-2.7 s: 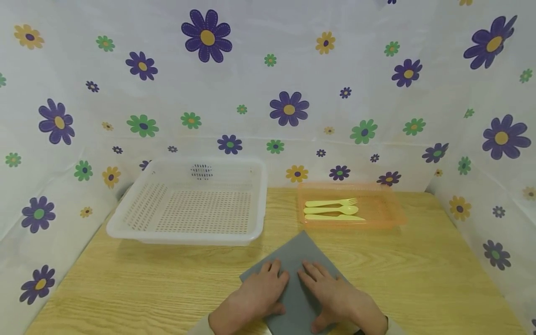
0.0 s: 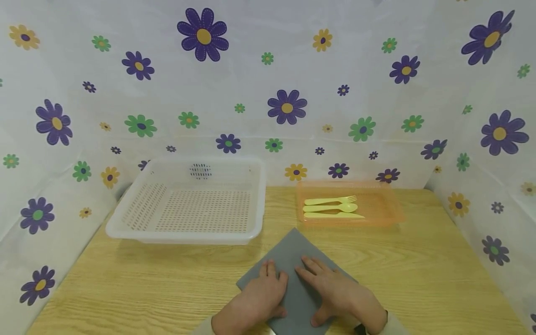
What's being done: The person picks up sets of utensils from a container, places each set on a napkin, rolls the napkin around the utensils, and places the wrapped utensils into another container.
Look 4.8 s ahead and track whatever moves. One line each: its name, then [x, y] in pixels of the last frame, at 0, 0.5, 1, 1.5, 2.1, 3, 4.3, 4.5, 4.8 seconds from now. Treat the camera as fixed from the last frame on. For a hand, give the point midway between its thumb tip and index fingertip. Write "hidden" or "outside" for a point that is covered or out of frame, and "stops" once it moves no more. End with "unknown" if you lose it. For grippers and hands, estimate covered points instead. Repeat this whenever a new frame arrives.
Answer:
left hand: [274, 288] [275, 286] [275, 287] [275, 288] [275, 287] [275, 286] [274, 286] [273, 286] [277, 271]

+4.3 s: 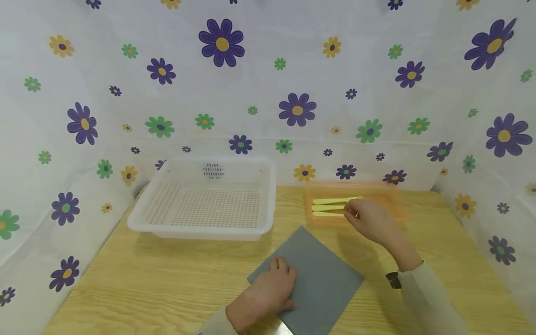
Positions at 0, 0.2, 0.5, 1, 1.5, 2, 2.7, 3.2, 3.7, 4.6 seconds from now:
left hand: [284, 281] [283, 281] [287, 266] [298, 210] [299, 206] stops
right hand: [331, 212] [331, 205] [328, 195] [328, 194] [327, 194] [327, 199] [323, 198] [324, 197] [320, 199] [320, 194]

